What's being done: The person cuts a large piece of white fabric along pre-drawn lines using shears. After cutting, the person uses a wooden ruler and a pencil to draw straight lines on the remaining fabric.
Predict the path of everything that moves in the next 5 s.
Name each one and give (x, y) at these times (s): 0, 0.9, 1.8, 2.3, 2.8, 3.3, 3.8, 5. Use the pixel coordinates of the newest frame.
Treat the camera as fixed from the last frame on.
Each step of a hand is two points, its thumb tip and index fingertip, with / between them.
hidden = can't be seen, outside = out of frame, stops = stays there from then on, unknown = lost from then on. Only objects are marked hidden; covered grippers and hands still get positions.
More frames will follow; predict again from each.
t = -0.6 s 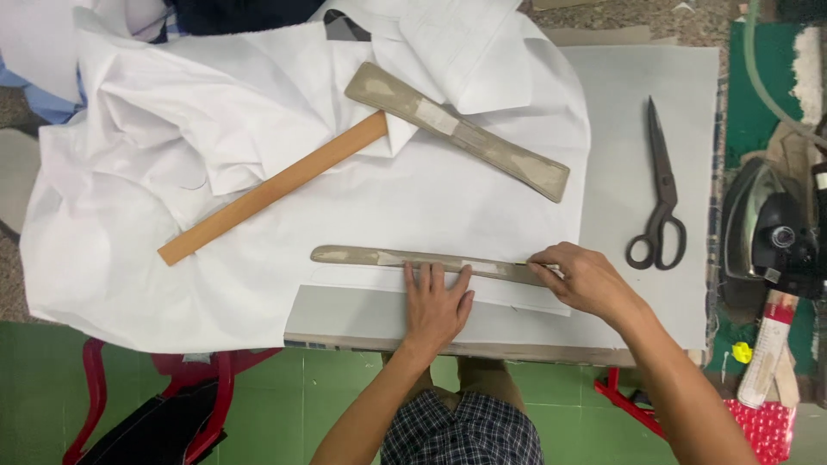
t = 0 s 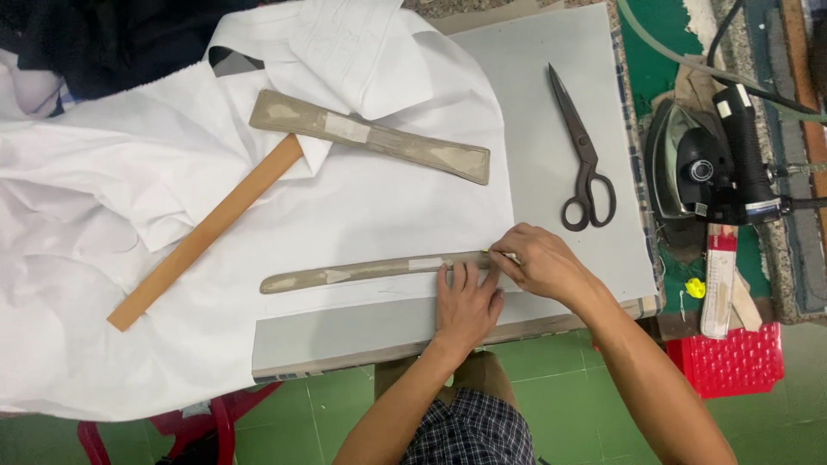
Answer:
narrow gray-brown collar template: (390, 269) (467, 263) (380, 274) (382, 274) (384, 271) (385, 272) (384, 269) (323, 280)
yellow pencil: (504, 254) hidden (547, 280) (487, 287) (489, 284) (491, 285) (494, 282) (252, 265)
left hand: (501, 291)/(496, 267) (447, 256)/(497, 266) (438, 273)/(483, 257) (310, 306)/(276, 289) (318, 301)/(285, 284) (319, 301)/(285, 282) (315, 302)/(285, 280) (325, 310)/(300, 281)
right hand: (495, 259)/(494, 257) (367, 306)/(372, 318) (535, 281)/(540, 276) (469, 307)/(474, 279) (472, 299)/(475, 281) (475, 294)/(478, 280) (478, 293)/(483, 275) (242, 280)/(254, 275)

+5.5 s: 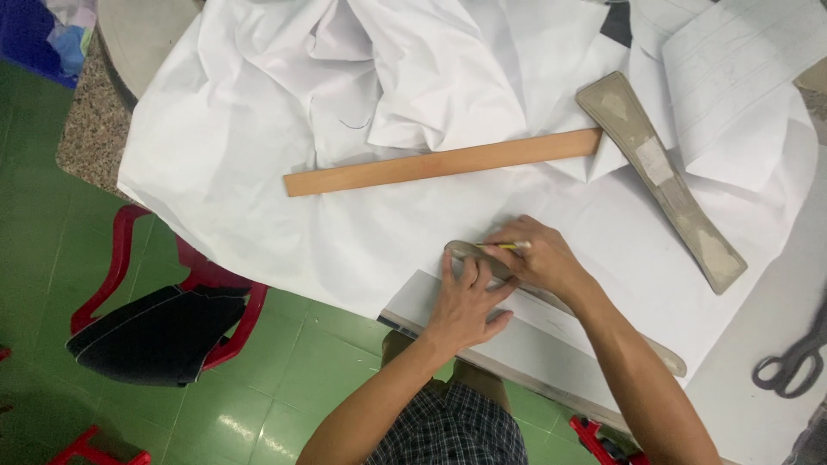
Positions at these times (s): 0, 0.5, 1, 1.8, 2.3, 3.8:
narrow gray-brown collar template: (558, 302) (582, 310) (578, 311) (567, 210) (548, 210) (782, 254)
yellow pencil: (505, 244) (582, 349) (465, 292) (590, 363) (557, 335) outside
left hand: (510, 312)/(515, 275) (477, 265)/(515, 275) (470, 252)/(526, 284) (471, 233)/(468, 225) (448, 230)/(446, 211) (702, 150)/(762, 135)
right hand: (486, 251)/(487, 248) (576, 344)/(561, 335) (450, 277)/(452, 271) (582, 354)/(590, 343) (555, 325)/(554, 318) (637, 428)/(693, 456)

